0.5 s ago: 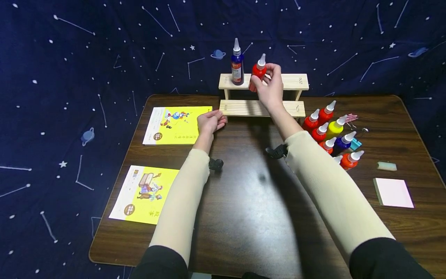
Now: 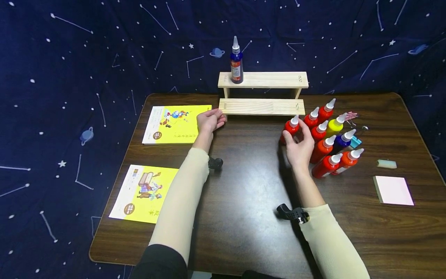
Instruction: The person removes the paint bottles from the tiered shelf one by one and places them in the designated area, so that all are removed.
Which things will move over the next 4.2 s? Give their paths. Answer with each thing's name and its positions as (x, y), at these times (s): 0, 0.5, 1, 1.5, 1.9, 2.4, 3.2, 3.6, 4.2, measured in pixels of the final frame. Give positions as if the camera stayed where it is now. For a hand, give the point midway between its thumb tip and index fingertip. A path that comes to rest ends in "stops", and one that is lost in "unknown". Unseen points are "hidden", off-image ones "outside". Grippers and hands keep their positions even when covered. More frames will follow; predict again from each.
blue paint bottle with white nozzle: (237, 65) (237, 65) (237, 65) (237, 65) (237, 65) (237, 65) (237, 66) (235, 75) (282, 142)
right hand: (280, 124) (288, 128) (289, 127) (294, 121) (260, 98) (233, 69) (229, 64) (227, 72) (273, 137)

